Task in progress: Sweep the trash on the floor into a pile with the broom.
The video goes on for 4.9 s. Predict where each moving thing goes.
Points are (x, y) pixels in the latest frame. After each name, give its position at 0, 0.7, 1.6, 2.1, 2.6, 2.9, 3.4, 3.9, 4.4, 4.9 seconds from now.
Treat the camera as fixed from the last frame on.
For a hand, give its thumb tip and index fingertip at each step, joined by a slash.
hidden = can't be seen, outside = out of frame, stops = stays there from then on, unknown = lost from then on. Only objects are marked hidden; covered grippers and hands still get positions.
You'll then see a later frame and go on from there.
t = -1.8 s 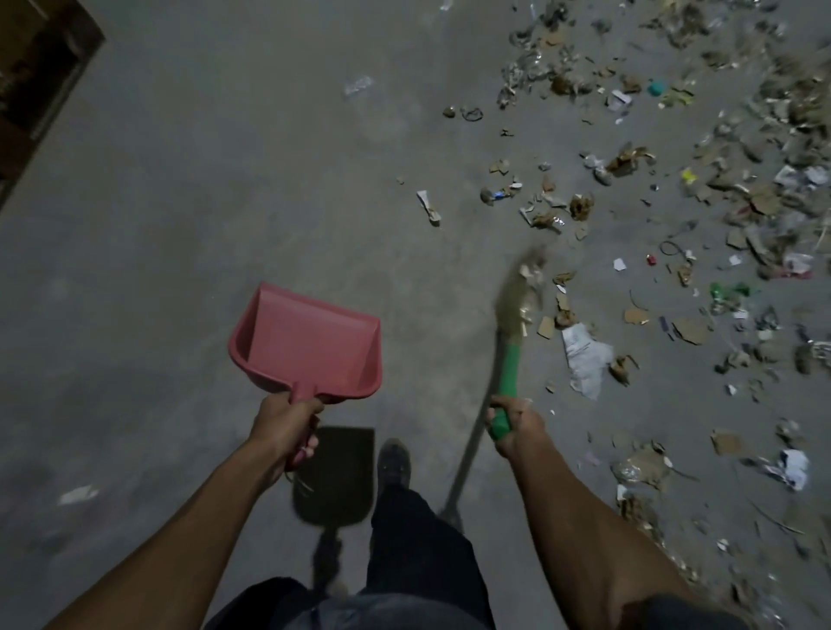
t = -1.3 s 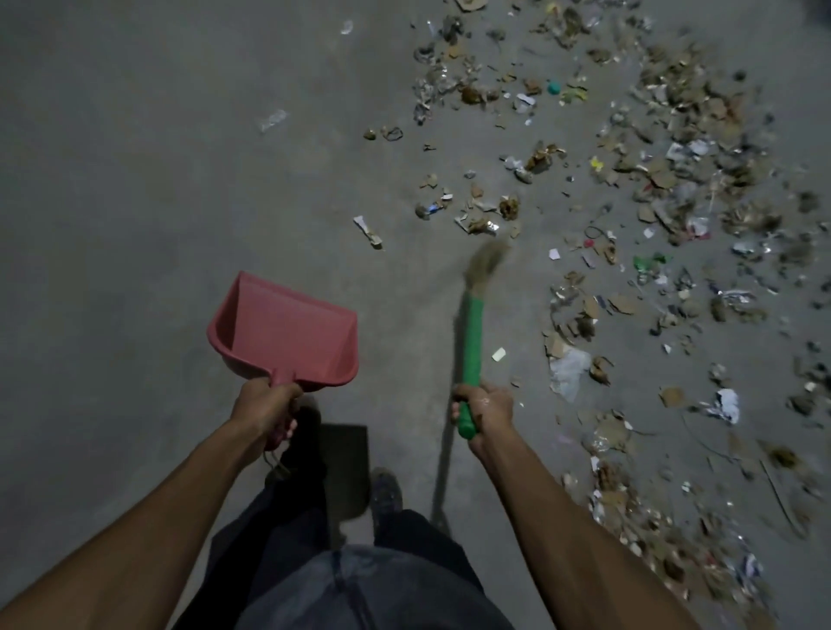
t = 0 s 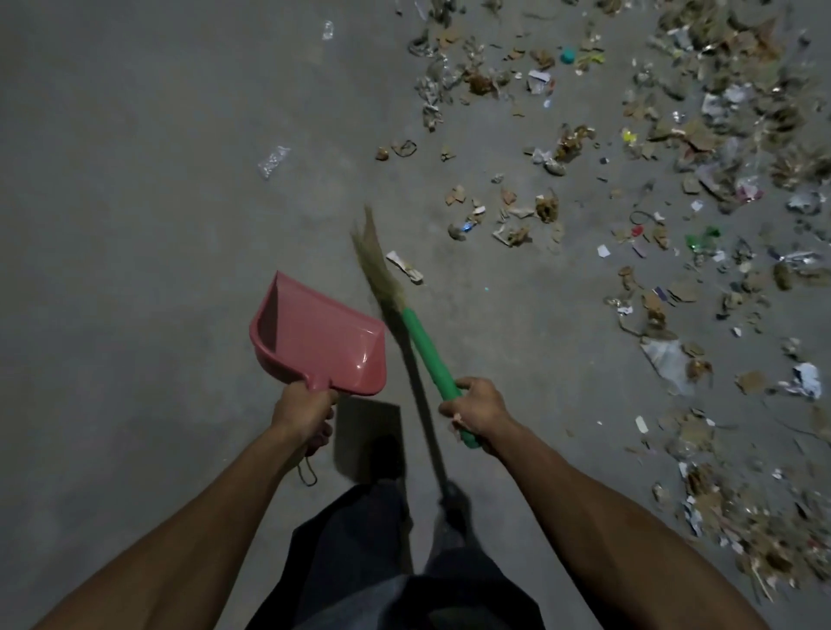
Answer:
red plastic dustpan: (319, 339) (290, 244) (271, 79) (309, 45) (334, 46) (362, 48) (374, 63) (363, 128) (424, 164) (519, 209)
green-handled straw broom: (413, 325) (420, 211) (428, 78) (523, 88) (447, 83) (512, 127) (532, 125) (520, 236) (501, 227) (626, 288)
scraps of paper, cardboard and plastic trash: (675, 208) (621, 75) outside outside outside outside outside (698, 62) (745, 91) (745, 91)
left hand: (333, 397)/(334, 400) (310, 297)/(311, 301) (293, 126)/(294, 130) (322, 96)/(324, 97) (340, 99)/(339, 100) (363, 102)/(361, 99) (374, 119)/(368, 117) (360, 184)/(352, 184) (414, 217)/(407, 220) (516, 260)/(510, 262)
right hand: (436, 413)/(447, 389) (425, 298)/(431, 275) (427, 128)/(431, 124) (498, 117)/(510, 110) (436, 151)/(440, 135) (497, 172)/(504, 165) (494, 182)/(503, 172) (503, 285)/(506, 279) (484, 304)/(495, 292) (626, 349)/(631, 345)

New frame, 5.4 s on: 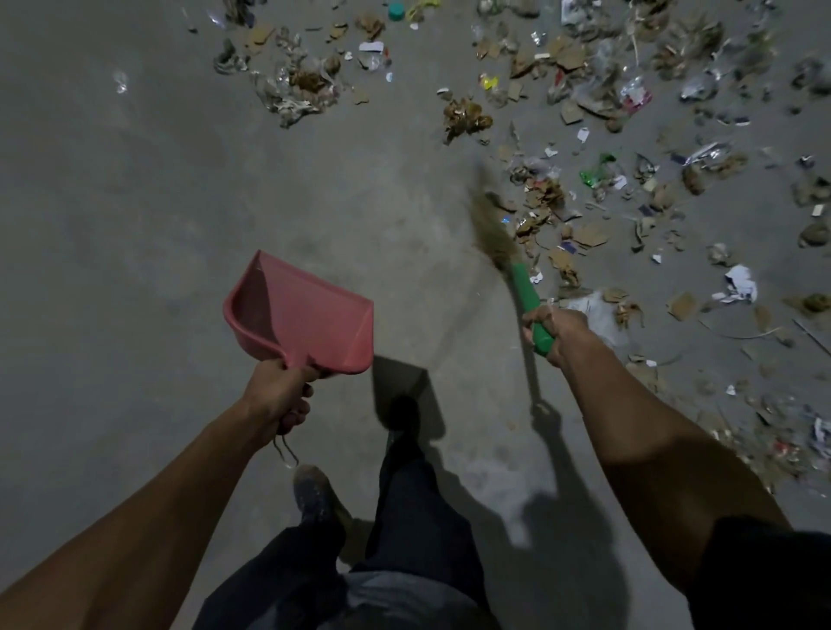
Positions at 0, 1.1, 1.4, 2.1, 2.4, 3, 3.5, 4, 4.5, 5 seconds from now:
red plastic dustpan: (301, 317) (317, 300) (273, 269) (4, 103) outside outside outside outside outside outside
green-handled straw broom: (519, 273) (594, 307) (494, 228) (126, 34) outside outside outside outside outside outside
scraps of paper, cardboard and plastic trash: (604, 156) (657, 120) (641, 56) outside outside outside outside outside outside outside
left hand: (324, 373)/(316, 379) (338, 360)/(328, 372) (303, 331)/(291, 341) (41, 144)/(59, 165) outside outside outside outside outside outside
right hand: (525, 326)/(534, 321) (552, 340)/(571, 335) (460, 302)/(472, 287) (198, 143)/(201, 123) (91, 68)/(91, 60) outside outside outside outside outside

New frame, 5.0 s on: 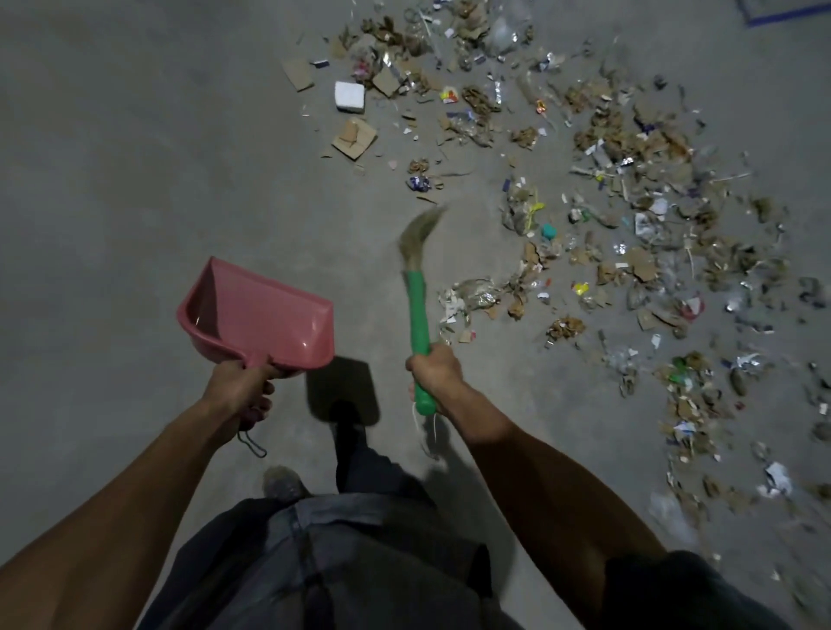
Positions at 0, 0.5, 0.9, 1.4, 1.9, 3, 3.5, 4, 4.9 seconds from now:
red plastic dustpan: (258, 318) (263, 328) (251, 337) (197, 389) (301, 365) (99, 231) outside outside outside
green-handled straw broom: (417, 303) (489, 336) (444, 317) (314, 393) (486, 382) (387, 235) (48, 66) outside outside
scraps of paper, cardboard and plastic trash: (610, 221) (614, 233) (621, 236) (584, 256) (605, 266) (467, 91) outside outside outside
left hand: (279, 373)/(273, 377) (283, 382)/(278, 387) (276, 390)/(266, 398) (246, 434)/(232, 438) (318, 417)/(312, 420) (127, 280)/(123, 290) outside outside outside
right hand: (405, 364)/(413, 360) (473, 387)/(486, 384) (426, 373)/(437, 371) (341, 465)/(349, 454) (493, 415)/(493, 413) (356, 264)/(375, 263) (86, 155)/(93, 141) outside outside

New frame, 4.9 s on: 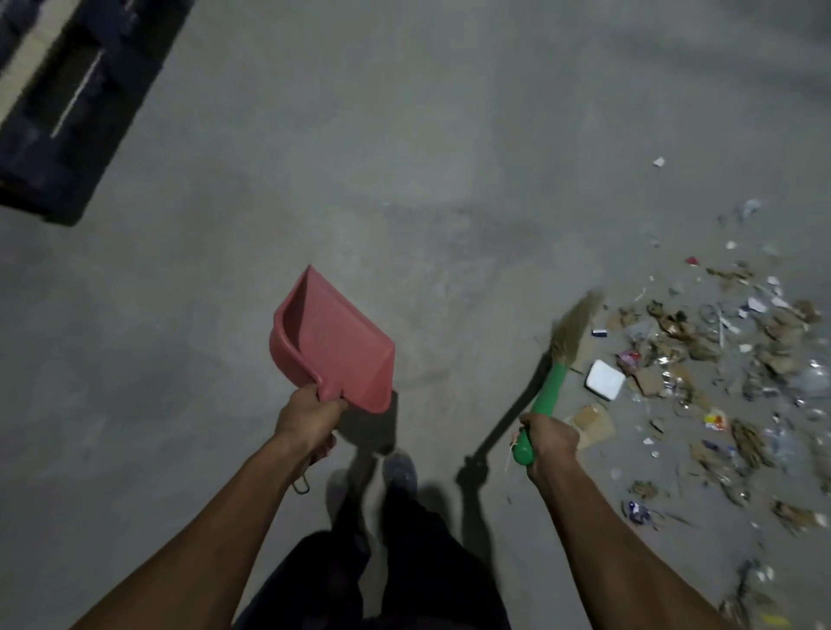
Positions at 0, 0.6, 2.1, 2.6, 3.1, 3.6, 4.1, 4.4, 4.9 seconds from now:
red plastic dustpan: (332, 342) (400, 321) (712, 491) (706, 496) (676, 512) (618, 528) (607, 575) (647, 620) outside
green-handled straw broom: (556, 373) (538, 379) outside (798, 598) outside outside outside outside outside
scraps of paper, cardboard and plastic trash: (727, 377) (802, 462) outside outside outside outside outside outside outside
left hand: (341, 405)/(342, 405) (390, 377)/(387, 378) (694, 544)/(692, 546) (685, 553)/(686, 556) (660, 567)/(658, 571) (604, 601)/(599, 593) outside outside outside
right hand: (518, 422)/(528, 428) (503, 439)/(514, 446) outside outside outside outside outside outside outside

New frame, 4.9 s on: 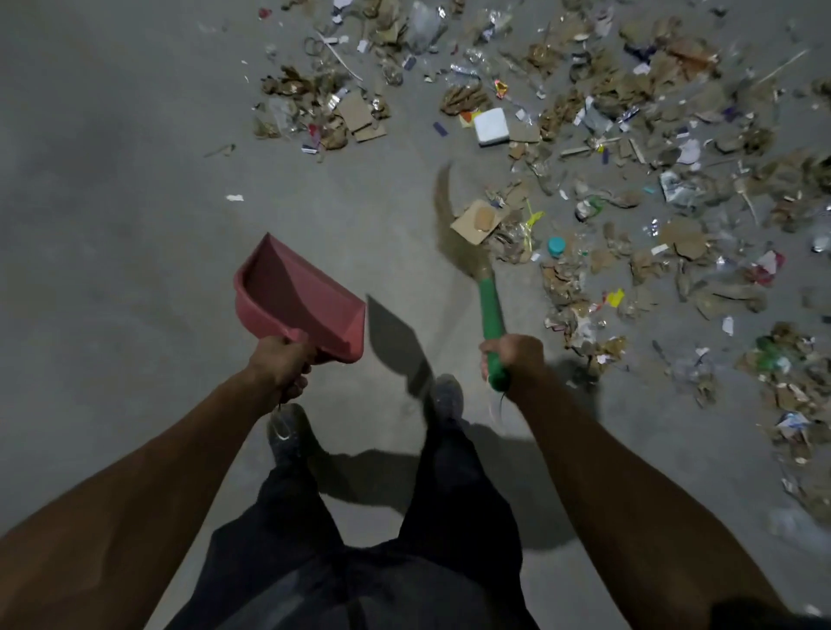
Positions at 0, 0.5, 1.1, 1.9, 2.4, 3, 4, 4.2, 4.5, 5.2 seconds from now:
red plastic dustpan: (299, 301) (428, 239) (442, 261) (305, 236) (117, 173) (116, 146) (124, 128) (131, 124) (135, 118) (173, 137)
green-handled straw broom: (487, 286) (652, 248) (618, 310) (470, 189) (186, 126) (254, 38) (243, 74) (336, 73) (335, 52) (393, 102)
scraps of paper, cardboard and plastic trash: (610, 169) (725, 137) (784, 161) (608, 149) (608, 149) (461, 35) (505, 37) (525, 46) (530, 47) (574, 71)
left hand: (319, 355)/(317, 362) (444, 297)/(432, 302) (456, 322)/(447, 325) (332, 300)/(331, 303) (165, 213)/(168, 218) (154, 180)/(151, 188) (166, 174)/(161, 179) (175, 170)/(168, 172) (181, 166)/(175, 172) (208, 187)/(211, 193)
right hand: (481, 354)/(485, 354) (610, 286)/(615, 282) (581, 362)/(588, 363) (461, 290)/(467, 267) (263, 192)/(256, 168) (266, 106)/(264, 98) (261, 156)/(260, 144) (331, 141)/(338, 138) (319, 121)/(332, 122) (393, 167)/(396, 164)

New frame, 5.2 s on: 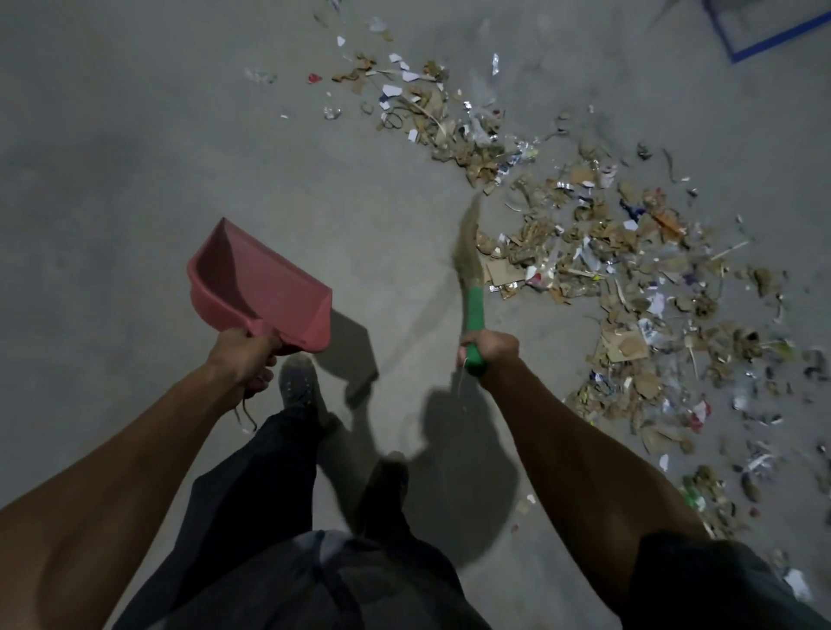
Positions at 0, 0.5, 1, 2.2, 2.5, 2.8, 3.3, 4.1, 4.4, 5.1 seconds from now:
red plastic dustpan: (260, 288) (149, 204) (46, 83) outside outside outside outside outside outside outside
green-handled straw broom: (474, 292) (342, 191) (158, 78) outside outside outside outside outside outside outside
scraps of paper, cardboard and plastic trash: (610, 273) (527, 109) (527, 109) (527, 109) (527, 109) (532, 72) (535, 6) outside outside outside
left hand: (282, 342)/(283, 348) (192, 267)/(182, 272) (93, 136)/(103, 149) outside outside outside/(170, 4) outside outside outside outside
right hand: (459, 348)/(465, 349) (325, 272)/(353, 249) (235, 147)/(234, 137) (258, 8)/outside (249, 41)/(258, 44) (344, 47)/(343, 42) outside outside outside outside

